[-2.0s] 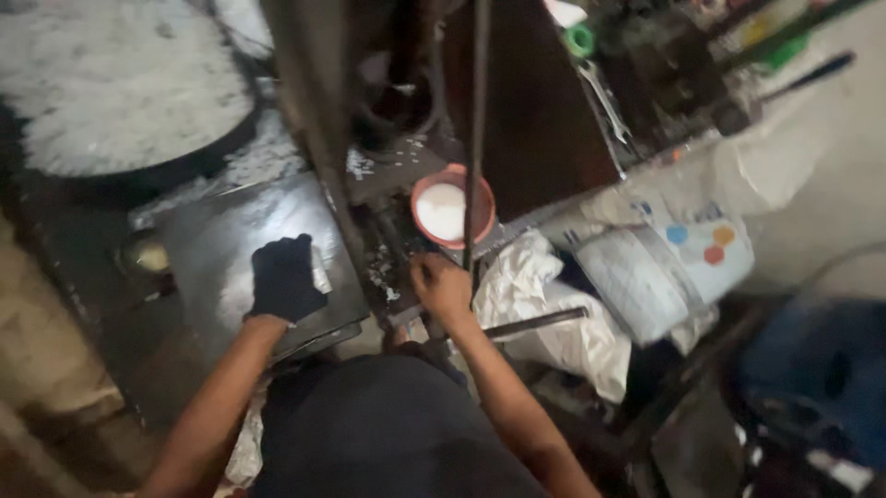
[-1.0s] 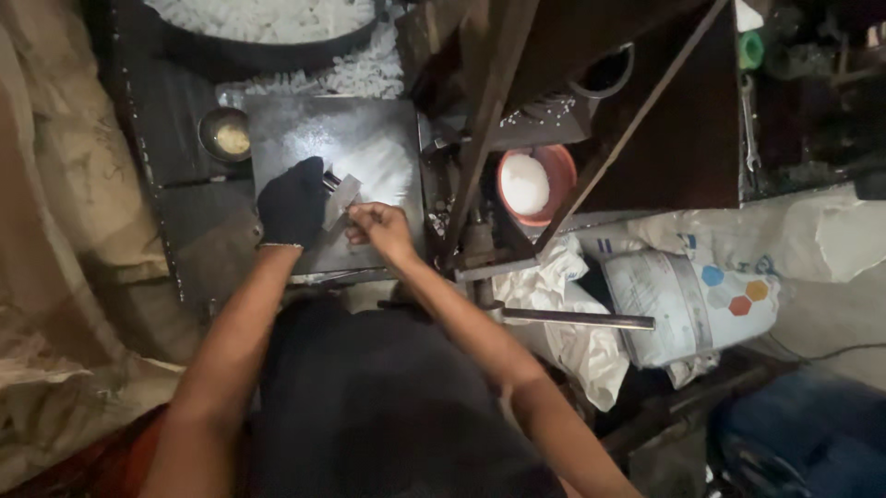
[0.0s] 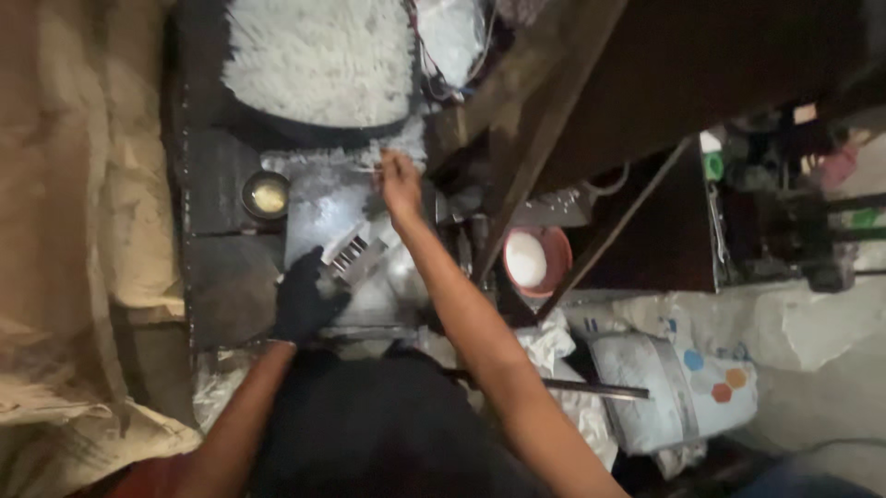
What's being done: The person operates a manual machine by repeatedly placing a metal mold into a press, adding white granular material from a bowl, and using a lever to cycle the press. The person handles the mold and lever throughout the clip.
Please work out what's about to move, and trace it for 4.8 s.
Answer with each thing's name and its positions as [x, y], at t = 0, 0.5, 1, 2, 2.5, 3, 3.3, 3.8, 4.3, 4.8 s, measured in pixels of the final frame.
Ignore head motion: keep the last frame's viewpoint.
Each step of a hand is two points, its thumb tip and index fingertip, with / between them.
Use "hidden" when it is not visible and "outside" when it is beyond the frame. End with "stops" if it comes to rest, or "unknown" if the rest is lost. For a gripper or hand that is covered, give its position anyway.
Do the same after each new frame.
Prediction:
metal mold block with guide pins: [354, 259] [344, 252] [358, 247] [358, 247] [363, 252] [387, 236] [432, 202] [449, 192] [448, 203] [446, 214]
flat metal mold half: hidden hidden hidden [404, 254] [384, 274] [397, 246] [437, 211] hidden hidden hidden
steel T-bar clamp handle: [505, 382] [505, 382] [505, 382] [505, 382] [505, 382] [505, 382] [505, 382] [505, 382] [505, 382] [479, 376]
left hand: [349, 294]/[318, 244] [357, 269]/[337, 252] [380, 300]/[373, 293] [396, 281]/[385, 265] [349, 263]/[344, 245] [392, 264]/[372, 226] [430, 231]/[421, 187] [455, 213]/[441, 193] [460, 212]/[458, 194] [366, 293]/[370, 293]
right hand: [383, 162]/[379, 158] [368, 236]/[351, 221] [432, 297]/[435, 288] [455, 306]/[451, 293] [377, 269]/[393, 250] [475, 302]/[468, 305] [506, 276]/[504, 288] [501, 276]/[501, 292] [502, 275]/[503, 293] [518, 376]/[523, 369]

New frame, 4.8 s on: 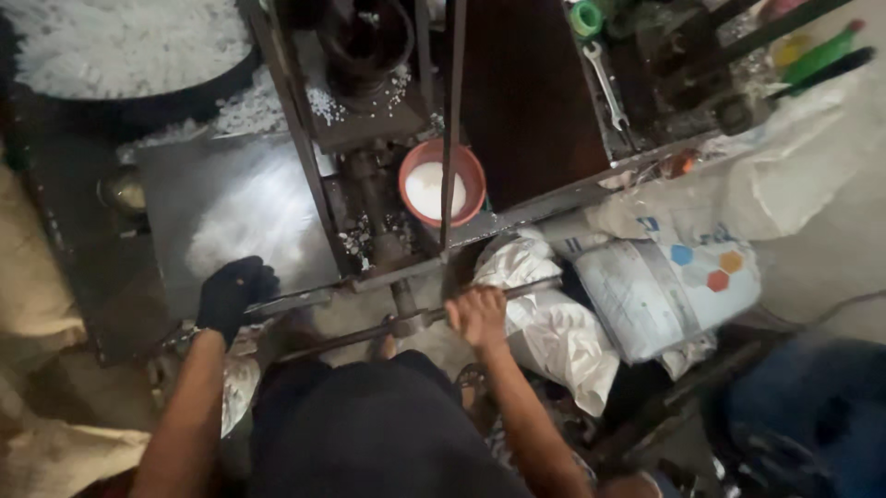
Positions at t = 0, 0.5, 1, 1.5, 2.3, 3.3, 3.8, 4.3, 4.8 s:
steel T-bar clamp handle: [410, 322] [410, 325] [421, 320] [416, 305] stops
short black-handled control lever: [833, 71] [833, 71] [833, 71] [833, 71] [840, 48] [809, 17] [818, 12] [829, 45] [814, 124]
left hand: [257, 267]/[266, 267] [317, 358]/[317, 338] [316, 374]/[308, 362] [327, 347]/[324, 331] [356, 219]/[361, 226] [354, 218]/[363, 219] [352, 217]/[359, 220] [351, 213]/[360, 221] [349, 219]/[353, 216]
right hand: [450, 312]/[454, 304] [457, 287]/[433, 293] [570, 241]/[561, 253] [541, 237]/[552, 249] [862, 31]/[876, 25] outside outside outside/[806, 18] [813, 85]/[801, 114]

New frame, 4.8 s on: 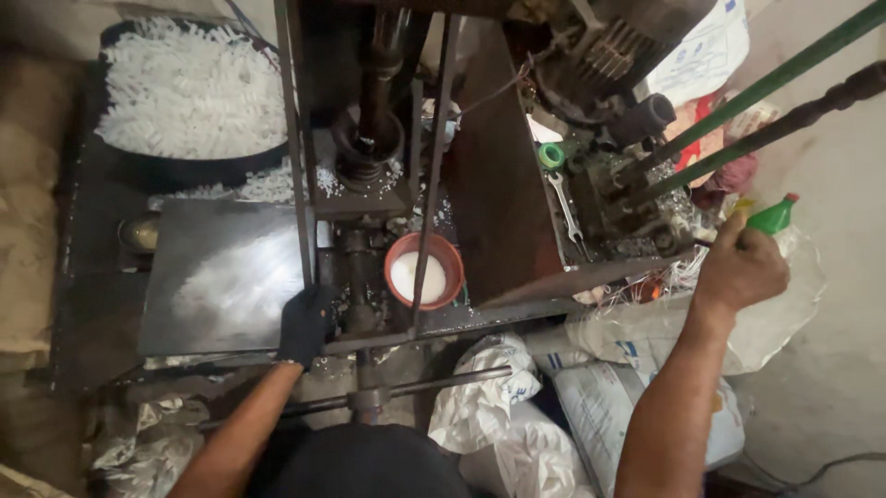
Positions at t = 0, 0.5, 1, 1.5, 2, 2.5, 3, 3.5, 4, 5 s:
short black-handled control lever: [748, 259] [746, 265] [743, 240] [746, 218] stops
handful of white plastic granules: hidden hidden hidden hidden hidden [450, 271] [459, 149] [425, 130] hidden hidden
left hand: [328, 295]/[334, 294] [327, 299]/[332, 310] [327, 300]/[335, 300] [331, 299]/[334, 298] [334, 295]/[338, 296] [338, 297]/[342, 311] [344, 300]/[352, 304] [345, 303]/[349, 312] [350, 308]/[351, 326] [319, 331]/[303, 316]
right hand: [736, 225]/[731, 248] [739, 226]/[736, 245] [723, 231]/[745, 228] [413, 285]/[410, 272] [409, 285]/[408, 285] [455, 253]/[453, 263] [479, 117]/[467, 136] [452, 88]/[438, 91] [465, 78]/[448, 101] [484, 312]/[482, 303]

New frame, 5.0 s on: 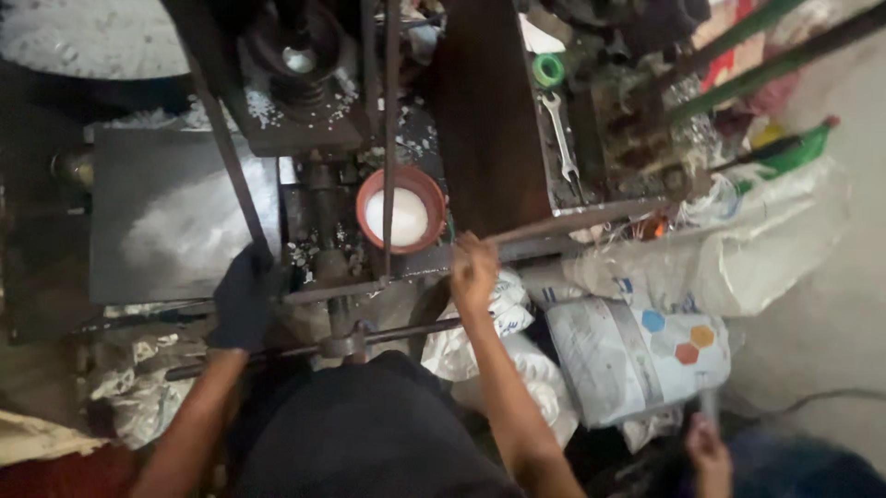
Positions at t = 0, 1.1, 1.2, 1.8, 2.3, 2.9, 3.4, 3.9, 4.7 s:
metal mold block with guide pins: [287, 170] [287, 170] [287, 170] [287, 170] [287, 170] [246, 158] [211, 147] [133, 202] [153, 198]
flat metal mold half: hidden hidden hidden hidden hidden hidden hidden [148, 222] [181, 223]
steel T-bar clamp handle: [343, 343] [336, 333] [326, 324] [352, 348] [340, 333] stops
left hand: [277, 273]/[260, 256] [254, 359]/[251, 353] [246, 359]/[246, 349] [212, 299]/[224, 283] [225, 268]/[237, 264] [289, 170]/[276, 153] [220, 181]/[197, 143] [143, 242]/[127, 227] [138, 266]/[148, 254]
right hand: [459, 256]/[458, 247] [493, 299]/[473, 319] [413, 314]/[394, 328] [182, 358]/[190, 358] [378, 287]/[367, 297] [351, 169]/[344, 170] [341, 174]/[341, 176] [171, 227]/[174, 219] [151, 234]/[209, 189]

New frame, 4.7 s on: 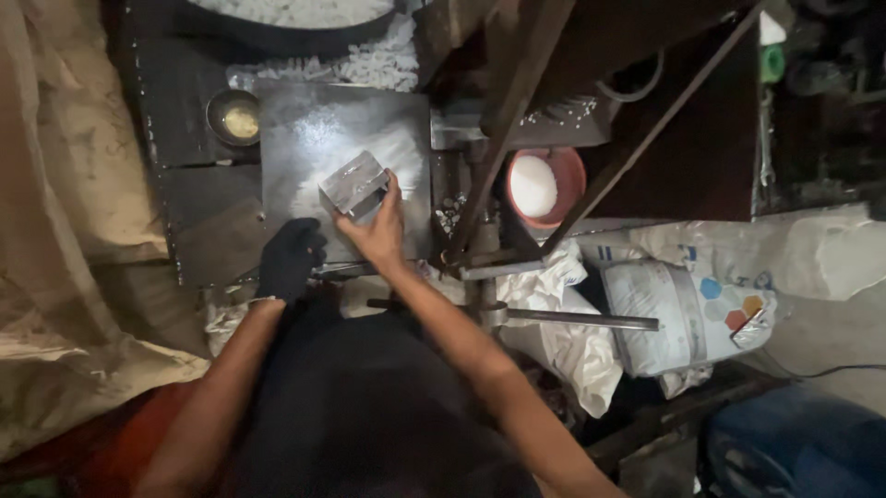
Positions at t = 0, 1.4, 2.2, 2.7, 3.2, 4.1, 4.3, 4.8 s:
metal mold block with guide pins: [352, 181] hidden [355, 207] [395, 202] [401, 199] [335, 186] [338, 191] [330, 201]
small white molded plastic piece: hidden hidden hidden hidden hidden hidden [360, 217] [379, 233]
left hand: [313, 242]/[317, 229] [433, 148]/[427, 137] [352, 189]/[356, 178] [408, 233]/[397, 190] [402, 224]/[412, 176] [337, 165]/[339, 160] [342, 174]/[337, 169] [292, 202]/[293, 188]
right hand: [339, 216]/[393, 170] [490, 228]/[495, 222] [494, 229]/[498, 223] [492, 234]/[495, 231] [494, 232]/[498, 228] [361, 204]/[358, 209] [368, 217]/[362, 221] [392, 226]/[385, 228]

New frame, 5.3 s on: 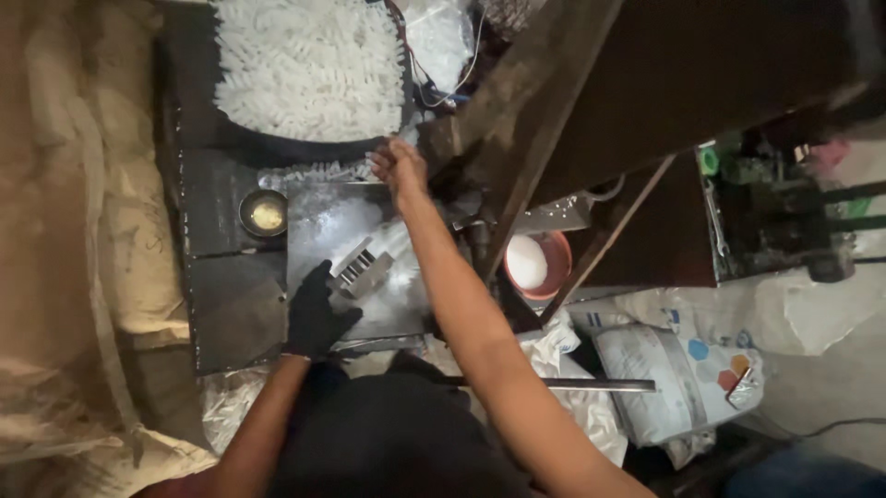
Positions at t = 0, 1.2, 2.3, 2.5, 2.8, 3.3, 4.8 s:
metal mold block with guide pins: [361, 270] [365, 278] [365, 278] [370, 275] [382, 277] [427, 234] [446, 225]
flat metal mold half: hidden hidden [406, 311] [394, 302] [398, 290] [435, 247] hidden
left hand: [358, 313]/[325, 263] [423, 316]/[416, 297] [369, 324]/[357, 307] [354, 294]/[351, 279] [397, 308]/[372, 267] [428, 267]/[416, 229] [386, 299]/[386, 292]
right hand: [394, 150]/[390, 147] [492, 314]/[494, 319] [409, 315]/[430, 282] [395, 298]/[408, 279] [403, 291]/[408, 277] [517, 303]/[520, 304] [541, 376]/[550, 371]

